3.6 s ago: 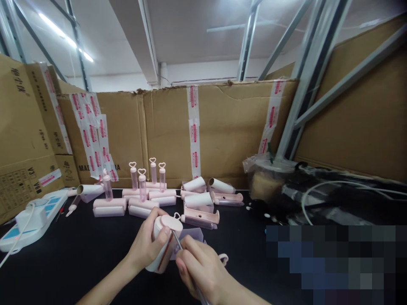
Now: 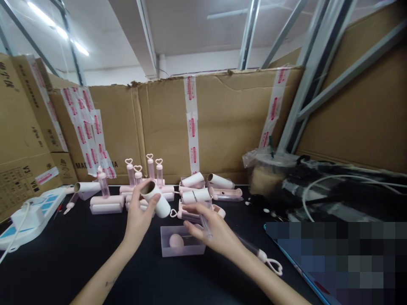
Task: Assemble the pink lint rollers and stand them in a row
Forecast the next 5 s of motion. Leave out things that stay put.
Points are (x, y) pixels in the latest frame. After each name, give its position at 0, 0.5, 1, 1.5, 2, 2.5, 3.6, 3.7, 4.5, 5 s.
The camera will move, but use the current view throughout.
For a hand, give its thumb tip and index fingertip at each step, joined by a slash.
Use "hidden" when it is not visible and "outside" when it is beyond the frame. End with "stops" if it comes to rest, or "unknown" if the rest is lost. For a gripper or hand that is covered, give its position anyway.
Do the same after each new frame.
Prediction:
clear-handled screwdriver: (205, 223) (210, 221) (211, 221) (233, 208) (255, 217) (203, 252) (212, 243) (266, 210) (197, 248) (214, 259)
white lint roll: (156, 199) (169, 206) (172, 209) (180, 225) (185, 238) (176, 224) (176, 224) (176, 224) (176, 224) (187, 232)
pink roller frame: (218, 213) (218, 213) (218, 213) (218, 213) (226, 203) (171, 227) (220, 259) (272, 200) (176, 255) (193, 265)
clear handle with heart loop: (251, 249) (251, 249) (251, 249) (251, 249) (269, 238) (236, 241) (168, 247) (149, 230) (186, 286) (194, 282)
translucent purple roller cover: (182, 241) (182, 241) (182, 241) (182, 241) (182, 241) (182, 241) (182, 241) (182, 241) (182, 241) (186, 254)
left hand: (157, 194)/(151, 180) (158, 197)/(155, 190) (161, 202)/(155, 192) (179, 224)/(178, 213) (181, 253)/(187, 224) (186, 231)/(185, 213) (169, 245)/(166, 252) (156, 227)/(147, 238) (167, 281)/(181, 271) (183, 286)/(185, 244)
right hand: (188, 223)/(184, 209) (189, 218)/(188, 203) (192, 220)/(191, 206) (215, 208)/(215, 207) (238, 216)/(242, 214) (182, 251)/(176, 233) (203, 229)/(206, 238) (227, 202)/(222, 202) (184, 258)/(176, 238) (206, 297)/(197, 246)

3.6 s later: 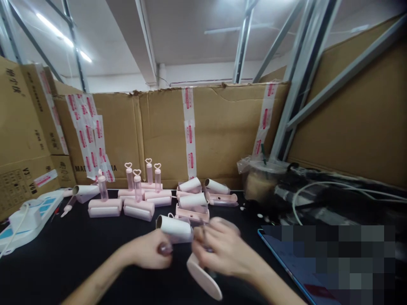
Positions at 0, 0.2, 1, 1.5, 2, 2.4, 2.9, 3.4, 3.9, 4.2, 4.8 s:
clear-handled screwdriver: (207, 246) (256, 214) (193, 251) (210, 263) (262, 239) (248, 214) (252, 212) (194, 225) (195, 239) (247, 226) (197, 229)
white lint roll: (174, 228) (174, 228) (174, 228) (184, 235) (235, 222) (226, 203) stops
pink roller frame: (213, 258) (260, 204) (173, 256) (189, 266) (242, 242) (232, 220) (232, 216) stops
clear handle with heart loop: (165, 249) (147, 232) (182, 287) (189, 283) (238, 253) (234, 230) stops
translucent purple roller cover: (181, 238) (181, 238) (181, 238) (182, 251) (237, 233) (228, 211) (225, 210) (225, 210) (225, 210) hidden hidden
white lint roll: (138, 213) (138, 213) (138, 213) (138, 213) (138, 213) (138, 213) (138, 213) (142, 216) (165, 225) (196, 234) (156, 216)
pink roller frame: (139, 205) (139, 205) (139, 205) (139, 205) (139, 205) (139, 205) (139, 205) (142, 207) (173, 225) (198, 218) (165, 225)
clear handle with heart loop: (138, 187) (138, 187) (138, 187) (138, 187) (138, 187) (138, 187) (138, 187) (140, 189) (198, 243) (240, 203) (199, 259)
translucent purple roller cover: (138, 217) (138, 217) (138, 217) (138, 217) (138, 217) (138, 217) (138, 217) (142, 219) (163, 225) (173, 244) (172, 235)
left hand: (166, 249)/(163, 255) (154, 230)/(145, 240) (164, 285)/(177, 274) (179, 290)/(182, 248) (239, 256)/(224, 224) (219, 237)/(224, 230) (196, 221)/(194, 216) (144, 220)/(138, 200) (163, 237)/(173, 225) (170, 249)/(165, 212) (150, 197)/(165, 203)
right hand: (198, 232)/(201, 241) (222, 206)/(217, 206) (180, 261)/(173, 242) (201, 301)/(193, 251) (256, 260)/(246, 232) (243, 233)/(236, 212) (238, 215)/(233, 203) (184, 213)/(176, 210) (175, 242)/(173, 225) (222, 201)/(217, 208) (184, 247)/(172, 235)

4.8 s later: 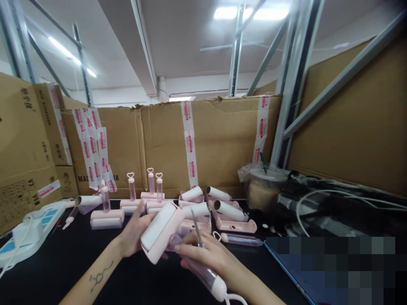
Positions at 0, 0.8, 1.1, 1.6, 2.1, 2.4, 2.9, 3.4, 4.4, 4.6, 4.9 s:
clear-handled screwdriver: (200, 239) (222, 244) (210, 269) (195, 278) (205, 265) (200, 268) (196, 264) (207, 268) (196, 253) (213, 235) (199, 248)
white lint roll: (158, 226) (164, 269) (166, 282) (157, 270) (157, 252) (152, 250) (156, 250) (129, 217) (156, 243) (149, 231) (150, 233)
pink roller frame: (167, 236) (175, 280) (179, 286) (167, 276) (170, 251) (167, 250) (171, 248) (172, 268) (168, 275) stops
clear handle with heart loop: (202, 271) (196, 295) (206, 298) (188, 287) (181, 231) (178, 233) (180, 241) (185, 259) (188, 266) stops
translucent purple roller cover: (175, 247) (175, 236) stops
left hand: (151, 207)/(167, 213) (173, 273)/(182, 248) (178, 242)/(181, 249) (171, 233)/(166, 240) (155, 214)/(157, 220) (150, 210)/(156, 217) (161, 217)/(163, 219) (126, 193)/(124, 194) (172, 244)/(174, 228) (166, 230)/(162, 217) (165, 231)/(164, 218)
right hand: (187, 258)/(174, 245) (200, 234)/(198, 247) (187, 259)/(194, 261) (177, 264)/(185, 270) (182, 263)/(196, 252) (184, 247)/(189, 254) (184, 246)/(185, 251) (188, 263)/(197, 259) (182, 241)/(186, 237) (195, 220)/(189, 226) (183, 235)/(178, 244)

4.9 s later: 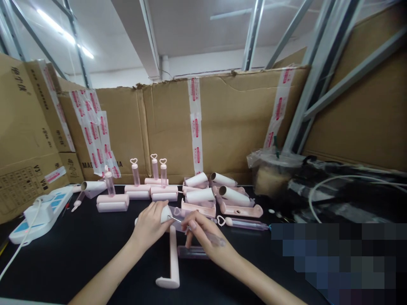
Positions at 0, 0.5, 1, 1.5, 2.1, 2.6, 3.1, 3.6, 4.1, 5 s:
clear-handled screwdriver: (207, 233) (205, 237) (200, 244) (215, 229) (212, 221) (211, 219) (232, 218) (200, 259) (217, 236) (243, 222)
white lint roll: (156, 218) (154, 217) (156, 215) (163, 201) (167, 203) (165, 203) (180, 214) (177, 216) (172, 216) (172, 216)
pink roller frame: (174, 257) (174, 257) (174, 257) (174, 257) (174, 257) (174, 257) (174, 257) (172, 256) (190, 216) (247, 205)
clear handle with heart loop: (194, 252) (194, 252) (194, 252) (194, 252) (194, 252) (194, 252) (194, 252) (187, 252) (176, 234) (162, 211)
left hand: (171, 216)/(169, 204) (168, 215)/(166, 203) (170, 214)/(170, 203) (157, 181)/(159, 179) (157, 196)/(152, 193) (157, 197)/(152, 195) (171, 207)/(165, 201) (175, 219)/(162, 192) (192, 232)/(192, 208) (169, 214)/(167, 219)
right hand: (190, 221)/(185, 229) (189, 224)/(185, 229) (186, 227)/(182, 234) (199, 214)/(193, 222) (202, 210)/(195, 217) (198, 208)/(193, 216) (212, 199)/(206, 206) (188, 272)/(190, 260) (195, 232)/(205, 226) (210, 207)/(208, 212)

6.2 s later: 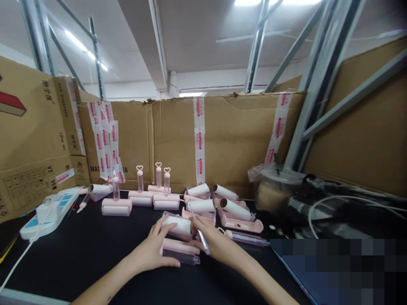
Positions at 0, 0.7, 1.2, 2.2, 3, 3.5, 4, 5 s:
clear-handled screwdriver: (202, 240) (215, 221) (226, 203) (216, 222) (212, 229) (222, 233) (228, 252) (188, 261)
white lint roll: (177, 226) (162, 214) (164, 206) (167, 203) stops
pink roller frame: (180, 247) (166, 229) (166, 218) (171, 215) stops
clear handle with heart loop: (182, 258) (169, 237) (169, 227) (160, 220) stops
translucent purple roller cover: (178, 236) (163, 220) (165, 212) stops
white lint roll: (167, 205) (167, 205) (201, 231) (188, 256) (175, 211) (165, 262) stops
pink roller frame with heart handle: (167, 197) (165, 196) (203, 215) (172, 259) (174, 225) (179, 265) (179, 263) (177, 259)
translucent purple roller cover: (167, 208) (180, 220) (200, 236) (210, 250) (188, 236) stops
left hand: (176, 268)/(175, 226) (165, 242)/(164, 210) (167, 229)/(163, 198) (177, 239)/(182, 235) (154, 204)/(175, 208) (182, 232)/(185, 233) (178, 227)/(183, 232) (173, 223)/(167, 230)
right hand: (192, 243)/(193, 236) (162, 186)/(168, 183) (202, 195)/(209, 194) (198, 218)/(193, 208) (196, 222)/(195, 204) (209, 222)/(198, 220) (205, 234)/(206, 247) (178, 263)/(188, 269)

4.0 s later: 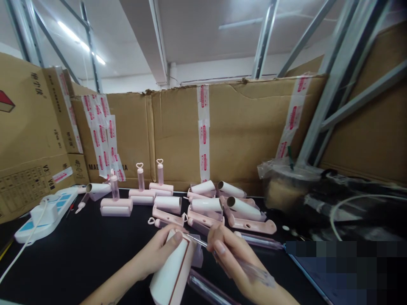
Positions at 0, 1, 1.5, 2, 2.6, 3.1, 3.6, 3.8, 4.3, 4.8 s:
clear-handled screwdriver: (245, 267) (195, 271) (212, 281) (288, 244) (235, 250) (233, 270) (235, 271) (222, 281) (240, 280) (223, 269)
white lint roll: (169, 269) (166, 269) (157, 243) (136, 215) (141, 241) (164, 255) (160, 255) (156, 256) (164, 220) (164, 220)
pink roller frame with heart handle: (184, 274) (182, 269) (171, 242) (224, 214) (202, 257) (205, 268) stops
left hand: (183, 232)/(188, 236) (176, 226)/(170, 234) (156, 209)/(157, 217) (124, 184)/(129, 189) (162, 234)/(161, 213) (178, 220)/(177, 214) (176, 230)/(177, 219) (175, 229)/(175, 220) (163, 202)/(157, 190) (157, 201)/(155, 197)
right hand: (215, 244)/(216, 258) (183, 274)/(194, 280) (189, 248)/(200, 251) (240, 222)/(259, 233) (210, 240)/(221, 242) (205, 252)/(206, 273) (204, 254)/(206, 281) (196, 259)/(203, 276) (203, 252)/(208, 277) (196, 248)/(202, 269)

